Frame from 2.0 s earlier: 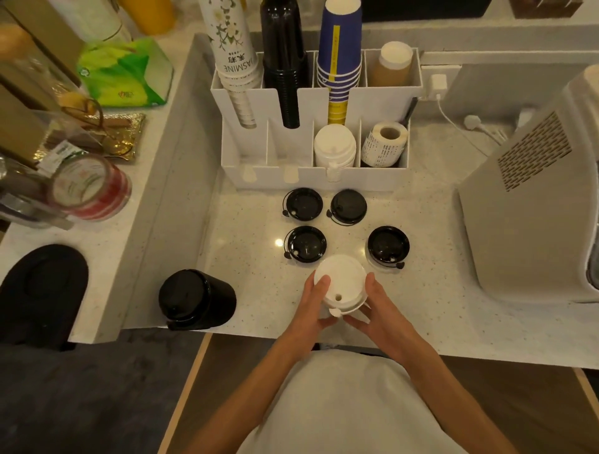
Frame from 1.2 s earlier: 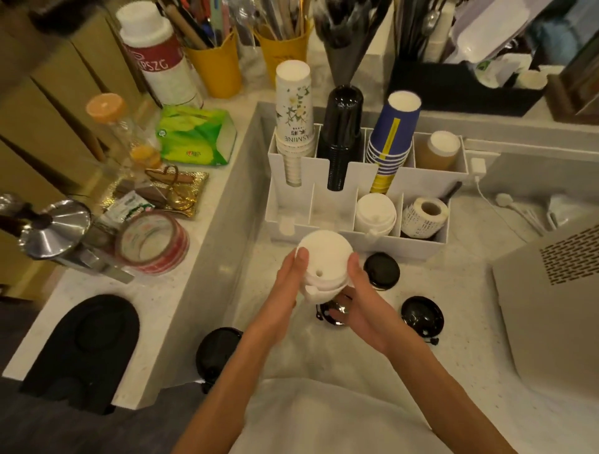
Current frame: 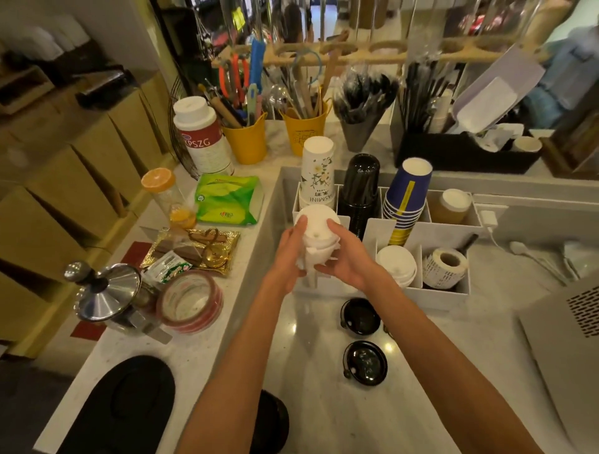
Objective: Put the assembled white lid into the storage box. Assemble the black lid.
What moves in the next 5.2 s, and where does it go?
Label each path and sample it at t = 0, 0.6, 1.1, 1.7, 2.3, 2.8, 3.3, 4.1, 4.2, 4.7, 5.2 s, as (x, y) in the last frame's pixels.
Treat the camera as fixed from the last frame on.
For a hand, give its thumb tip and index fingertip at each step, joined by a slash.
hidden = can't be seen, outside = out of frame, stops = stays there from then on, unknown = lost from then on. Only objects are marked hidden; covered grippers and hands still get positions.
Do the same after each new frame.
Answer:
stack of white cup lids: (318, 234) (317, 237) (315, 247) (315, 250) stops
left hand: (308, 216)/(306, 224) (307, 223)/(313, 231) (307, 231)/(305, 235) (307, 236)/(299, 241) (305, 237)/(298, 243) (313, 243)/(307, 233) (326, 260)/(309, 228) (319, 249)/(308, 231) (316, 249)/(309, 232) (294, 264)/(303, 275) (245, 425)/(229, 394)
right hand: (325, 223)/(317, 230) (324, 225)/(322, 234) (324, 232)/(322, 244) (327, 243)/(332, 246) (326, 239)/(332, 248) (309, 293)/(303, 289) (320, 290)/(306, 284) (326, 284)/(308, 284) (328, 283)/(308, 283) (333, 301)/(318, 304) (285, 415)/(293, 383)

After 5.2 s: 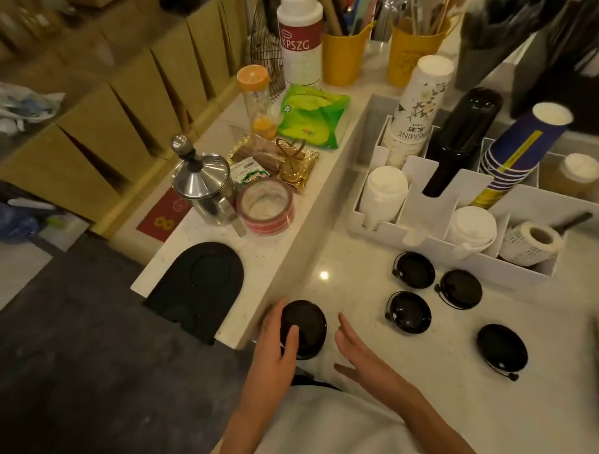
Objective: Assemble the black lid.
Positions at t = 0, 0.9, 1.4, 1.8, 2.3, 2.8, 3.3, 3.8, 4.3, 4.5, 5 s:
stack of black cup lids: (303, 330) (359, 295) stops
black cup lid: (409, 312) (409, 312) (445, 323) (441, 342) (418, 338) (408, 339) (420, 337) (426, 335) (433, 329) (431, 329) hidden
black cup lid: (414, 270) (414, 270) (414, 270) (414, 270) (414, 270) (445, 301) (448, 340) (428, 334) (432, 326) (430, 326) (419, 336)
left hand: (296, 326)/(285, 298) (403, 315)/(412, 310) (417, 314)/(403, 306) (428, 316)/(442, 320) (421, 321)/(422, 309) (408, 322)/(408, 308) (418, 316)/(424, 307) (427, 317)/(429, 306) (430, 304)/(436, 290) (426, 303)/(436, 292) (424, 314)/(425, 313)
right hand: (334, 329)/(340, 308) (407, 313)/(430, 286) (450, 319)/(437, 319) (462, 326)/(438, 328) (432, 293)/(427, 271) (472, 298)/(461, 283) (456, 321)/(441, 318) (419, 337)/(427, 309) (429, 318)/(422, 303) (428, 319)/(423, 304) (456, 299)/(456, 272)

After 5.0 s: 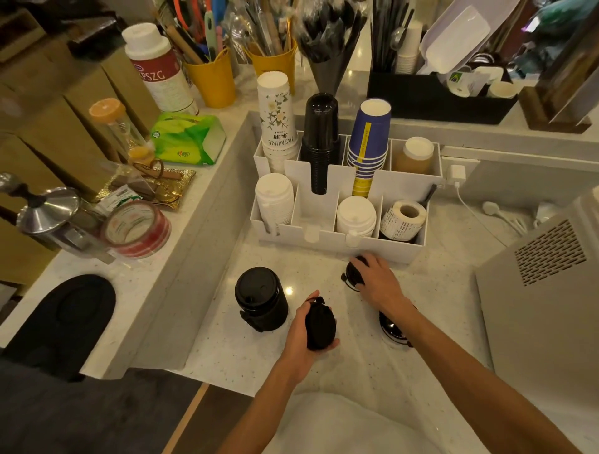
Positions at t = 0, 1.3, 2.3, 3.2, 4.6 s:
black cup lid: (358, 271) (327, 305) (315, 318) hidden hidden
black cup lid: (393, 327) (393, 327) (370, 307) (332, 311) (338, 309)
left hand: (317, 302)/(324, 302) (306, 287)/(321, 272) (296, 295)/(312, 292) (326, 292)/(328, 276) (321, 289)/(329, 276)
right hand: (357, 283)/(353, 258) (313, 299)/(336, 292) (374, 287)/(361, 277) (336, 293)/(343, 280) (325, 316)/(336, 274)

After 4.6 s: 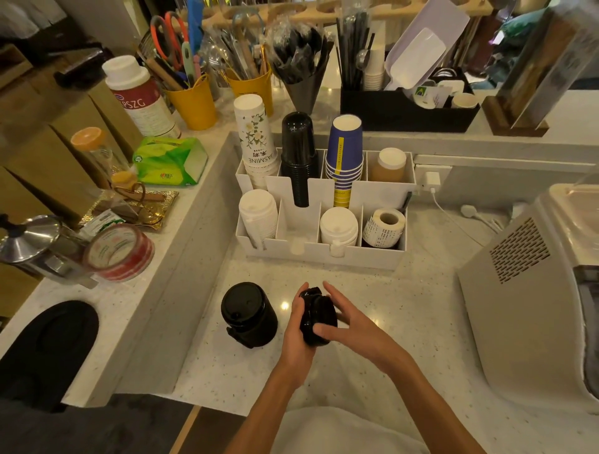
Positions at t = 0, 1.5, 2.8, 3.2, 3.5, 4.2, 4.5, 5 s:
stack of black cup lids: (249, 315) (342, 303) (334, 305) (346, 306) (345, 306) (341, 311) (348, 308) (336, 303)
left hand: (306, 300)/(313, 286) (358, 332)/(332, 284) (350, 325)/(327, 281) (366, 332)/(325, 286) (354, 333)/(334, 291) (359, 344)/(326, 292) (329, 306)/(310, 289) (319, 295)/(325, 285)
right hand: (310, 327)/(321, 284) (348, 313)/(338, 266) (347, 313)/(317, 261) (349, 288)/(350, 267) (346, 289)/(338, 272) (330, 286)/(326, 262) (372, 286)/(372, 279) (359, 289)/(339, 288)

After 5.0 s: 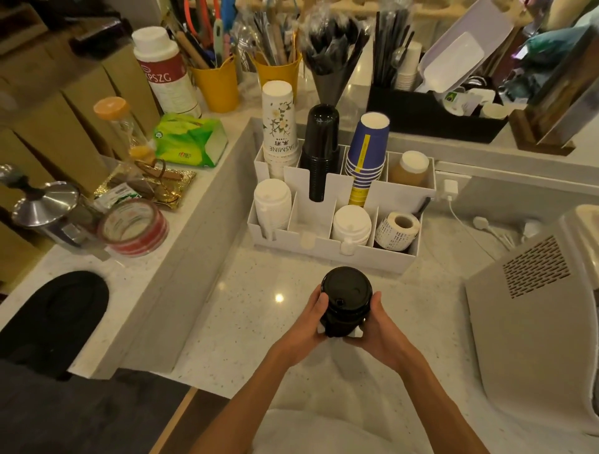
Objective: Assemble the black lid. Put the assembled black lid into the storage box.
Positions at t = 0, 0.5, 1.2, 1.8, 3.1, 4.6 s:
stack of black cup lids: (344, 301) (299, 197) (317, 190) (316, 202) (315, 208) (316, 209)
left hand: (331, 291)/(335, 281) (276, 179)/(293, 180) (302, 161)/(313, 176) (300, 182)/(304, 190) (285, 176)/(286, 163) (276, 209)/(278, 196)
right hand: (370, 289)/(348, 286) (324, 176)/(308, 181) (336, 165)/(331, 182) (334, 177)/(335, 184) (329, 194)/(339, 190) (289, 228)/(266, 229)

